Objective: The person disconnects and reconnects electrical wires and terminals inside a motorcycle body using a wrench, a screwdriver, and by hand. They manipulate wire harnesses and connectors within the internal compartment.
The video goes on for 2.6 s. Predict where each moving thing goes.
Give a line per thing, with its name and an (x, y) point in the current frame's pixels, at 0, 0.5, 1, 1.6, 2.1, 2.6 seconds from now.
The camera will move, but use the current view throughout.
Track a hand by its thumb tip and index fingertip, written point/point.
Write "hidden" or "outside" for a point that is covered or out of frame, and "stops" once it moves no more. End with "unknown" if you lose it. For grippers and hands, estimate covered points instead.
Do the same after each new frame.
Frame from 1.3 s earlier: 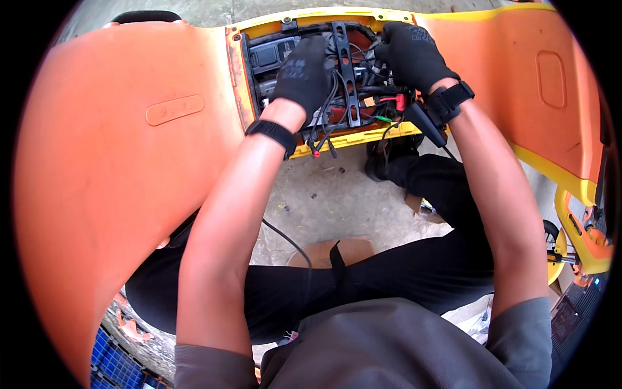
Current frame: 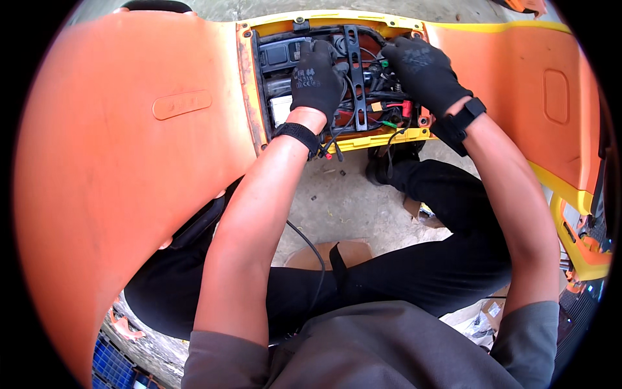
black cable with green connector: (383, 63) (405, 52) (391, 63) (390, 73) (376, 94) (387, 71)
left hand: (336, 64)/(332, 57) (317, 65)/(322, 54) (321, 56)/(328, 50) (323, 53)/(323, 51) (321, 53)/(321, 49) (339, 51)/(328, 40)
right hand: (399, 64)/(388, 56) (407, 60)/(405, 52) (398, 62)/(390, 52) (398, 79)/(394, 67) (393, 84)/(388, 75) (398, 69)/(389, 59)

